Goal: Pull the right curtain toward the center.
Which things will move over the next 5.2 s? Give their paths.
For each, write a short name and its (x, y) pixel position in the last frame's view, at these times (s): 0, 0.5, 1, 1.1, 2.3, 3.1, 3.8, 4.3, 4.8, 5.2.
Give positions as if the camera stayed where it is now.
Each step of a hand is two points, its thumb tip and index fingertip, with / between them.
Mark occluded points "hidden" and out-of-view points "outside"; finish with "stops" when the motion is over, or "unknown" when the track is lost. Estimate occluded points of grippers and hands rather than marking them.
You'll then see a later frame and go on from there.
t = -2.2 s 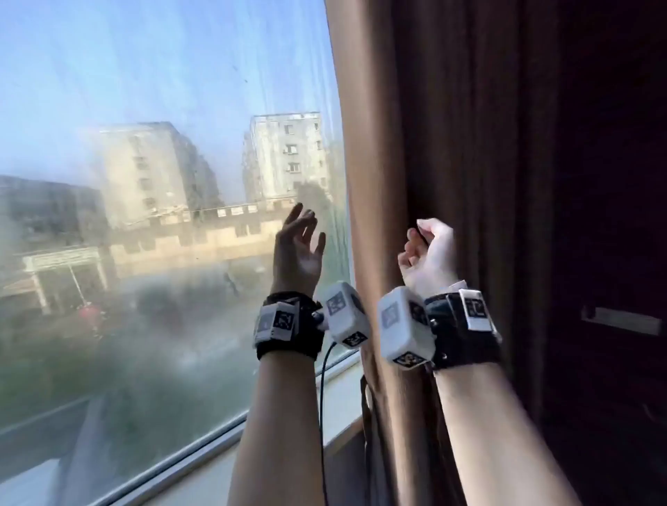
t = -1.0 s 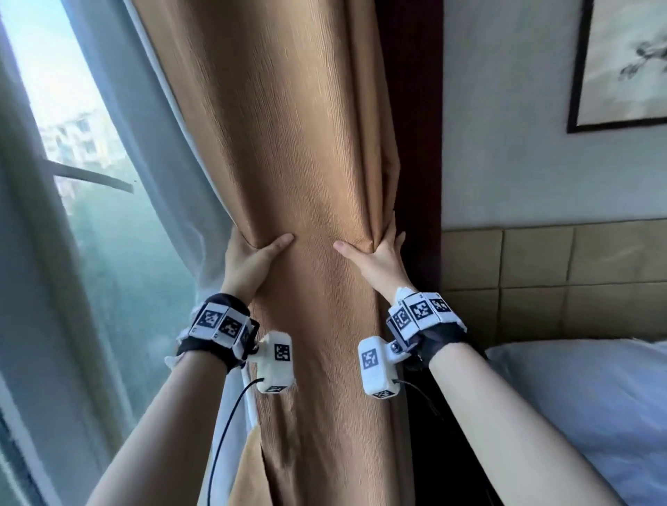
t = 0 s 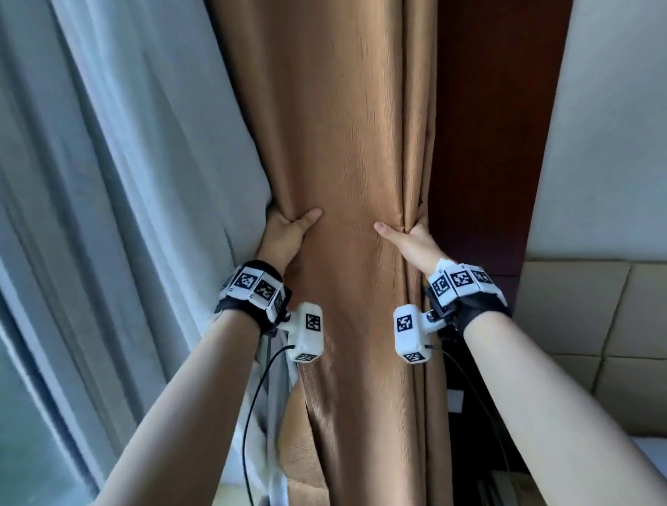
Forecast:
brown curtain with grey lining: (349, 230) (355, 237) (351, 276) (354, 257) (389, 352) (459, 428) (427, 474) outside (495, 467) outside
white sheer curtain: (193, 198) (193, 198) (193, 198) (193, 198) (193, 198) (193, 198) (193, 198) (193, 198) (225, 411) (262, 435)
left hand: (321, 208)/(294, 199) (326, 219)/(304, 208) (332, 346)/(280, 275) (342, 371)/(295, 292) outside outside outside outside outside outside
right hand: (370, 219)/(407, 214) (379, 232)/(412, 219) (398, 315)/(389, 228) (343, 343)/(316, 273) outside/(341, 464) outside outside outside outside outside

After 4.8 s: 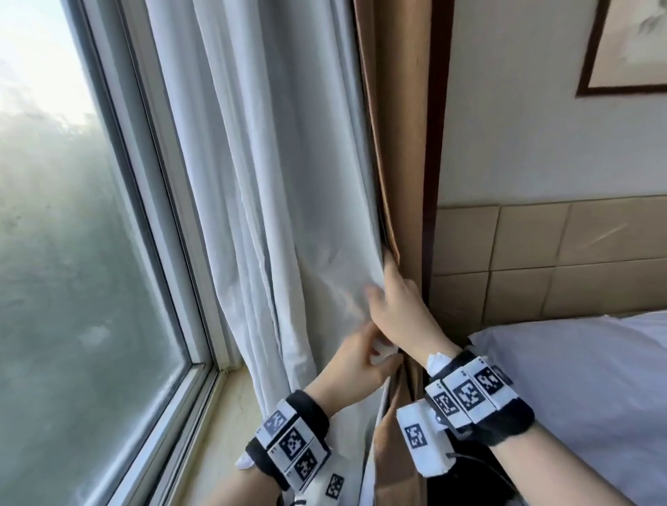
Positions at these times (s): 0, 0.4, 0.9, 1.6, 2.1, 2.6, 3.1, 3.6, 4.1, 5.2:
brown curtain with grey lining: (404, 203) (408, 227) (412, 228) (415, 235) (421, 239) (424, 228) (412, 213) (419, 214) (430, 213) (425, 230)
white sheer curtain: (302, 240) (318, 261) (326, 268) (318, 271) (313, 279) (325, 277) (312, 249) (327, 255) (338, 265) (328, 263)
left hand: (395, 351)/(402, 343) (290, 296)/(273, 270) (290, 273)/(282, 277) (304, 307)/(306, 304) (404, 351)/(401, 323) (317, 330)/(293, 316) (359, 343)/(351, 341) (375, 338)/(378, 326) (322, 303)/(295, 299) (409, 351)/(409, 343)
right hand: (362, 285)/(374, 246) (397, 300)/(351, 248) (399, 290)/(364, 247) (401, 310)/(367, 259) (365, 310)/(370, 300) (399, 308)/(396, 300) (383, 314)/(375, 302) (395, 298)/(397, 291) (404, 297)/(402, 290) (371, 301)/(396, 312)

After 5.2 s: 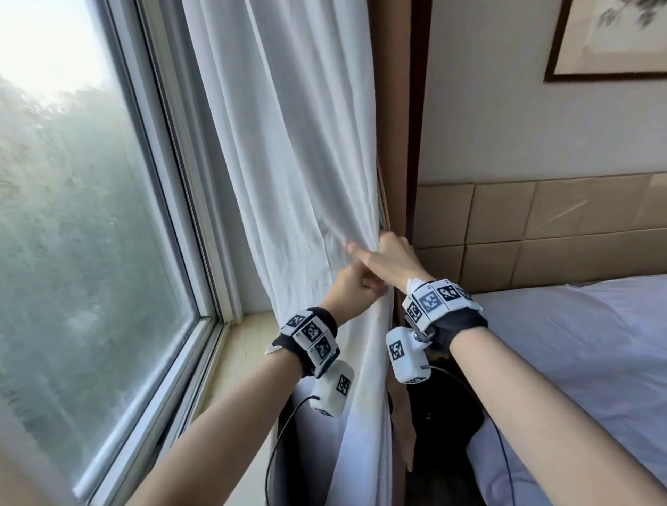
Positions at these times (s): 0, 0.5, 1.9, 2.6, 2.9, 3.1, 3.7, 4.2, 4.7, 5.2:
brown curtain with grey lining: (394, 188) (412, 184) (413, 189) (404, 177) (404, 190) (406, 183) (424, 170) (428, 166) (452, 172) (449, 159)
white sheer curtain: (318, 230) (336, 231) (326, 228) (324, 225) (337, 246) (348, 238) (360, 220) (358, 207) (360, 213) (366, 203)
left hand: (383, 285)/(382, 280) (337, 250)/(320, 241) (332, 253)/(326, 267) (370, 283)/(373, 280) (334, 233)/(300, 219) (347, 228)/(339, 223) (349, 233)/(350, 220) (367, 237)/(376, 234) (371, 238)/(311, 213) (379, 230)/(371, 230)
right hand: (353, 243)/(372, 254) (391, 247)/(399, 247) (393, 253)/(393, 243) (384, 250)/(398, 252) (373, 257)/(389, 252) (372, 258)/(387, 251) (387, 266)/(400, 243) (391, 262)/(403, 244) (447, 260)/(443, 244) (442, 257)/(441, 257)

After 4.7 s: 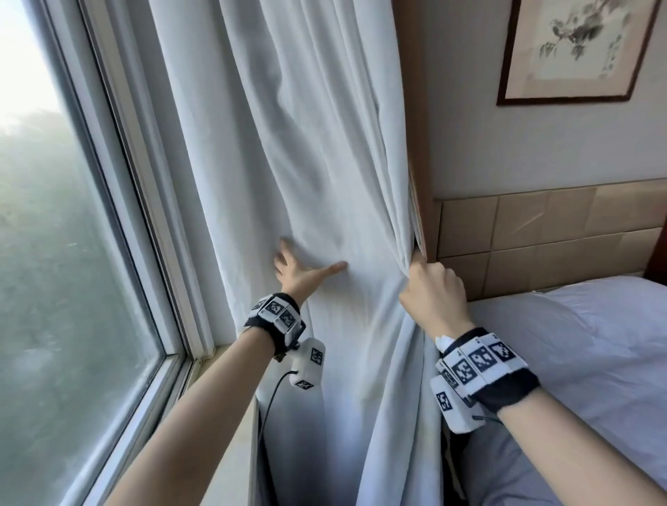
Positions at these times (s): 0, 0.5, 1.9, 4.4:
brown curtain with grey lining: (422, 198) (419, 186) (404, 174) (423, 194)
white sheer curtain: (333, 240) (339, 230) (332, 222) (338, 231)
left hand: (346, 264)/(282, 240) (353, 255)/(345, 255) (358, 280)/(360, 285) (366, 276)/(374, 266)
right hand: (424, 285)/(418, 269) (418, 283)/(417, 284) (399, 276)/(401, 282) (383, 274)/(390, 265)

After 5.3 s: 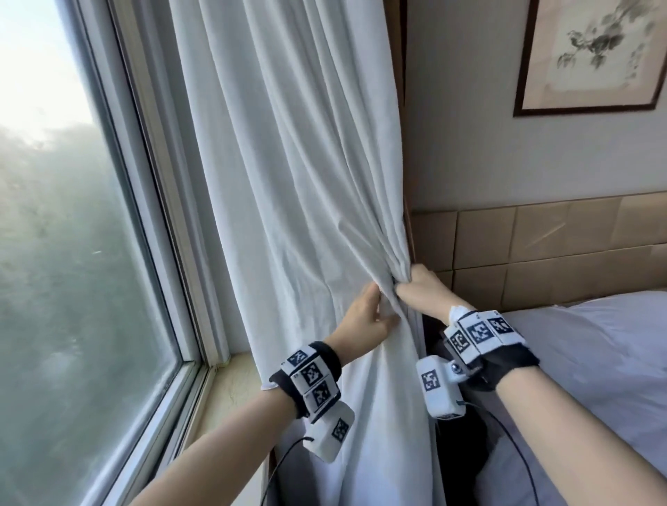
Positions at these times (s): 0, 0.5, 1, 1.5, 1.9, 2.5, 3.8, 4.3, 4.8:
brown curtain with grey lining: (406, 198) (395, 29) (421, 201) (425, 207) (402, 205) (392, 200) (410, 197) (408, 207) (397, 201)
white sheer curtain: (328, 245) (338, 240) (347, 238) (346, 243) (318, 235) (317, 238) (338, 234) (326, 247) (327, 239)
left hand: (394, 313)/(395, 290) (335, 276)/(309, 263) (358, 277)/(372, 281) (344, 262)/(339, 263) (361, 265)/(352, 283) (372, 318)/(376, 305) (304, 275)/(305, 284) (245, 281)/(252, 293) (368, 313)/(377, 315)
right hand: (388, 289)/(388, 286) (373, 289)/(393, 276) (378, 291)/(379, 265) (390, 281)/(402, 277) (381, 290)/(382, 283) (352, 272)/(362, 295) (375, 295)/(385, 277) (385, 284)/(395, 286) (370, 282)/(382, 288)

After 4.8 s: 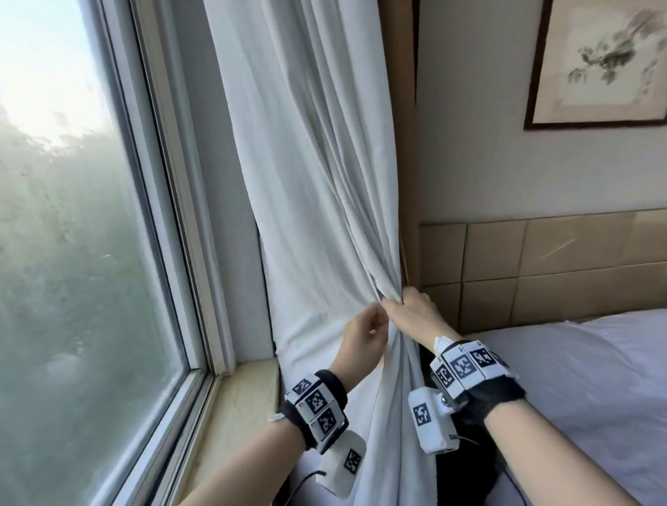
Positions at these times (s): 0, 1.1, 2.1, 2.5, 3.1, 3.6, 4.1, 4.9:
brown curtain with grey lining: (410, 214) (432, 2) (425, 196) (422, 203) (428, 146) (423, 205) (424, 204) (414, 193)
white sheer curtain: (339, 250) (363, 230) (342, 231) (343, 238) (352, 229) (359, 244) (369, 239) (354, 221)
left hand: (379, 326)/(389, 328) (317, 286)/(325, 292) (400, 305)/(406, 296) (392, 326)/(398, 324) (310, 286)/(289, 289) (348, 304)/(355, 305) (418, 328)/(411, 294) (306, 305)/(293, 299)
right hand: (382, 294)/(393, 300) (416, 288)/(429, 288) (396, 285)/(412, 297) (397, 290)/(414, 296) (400, 290)/(417, 300) (397, 290)/(415, 299) (373, 290)/(403, 300) (384, 295)/(400, 304)

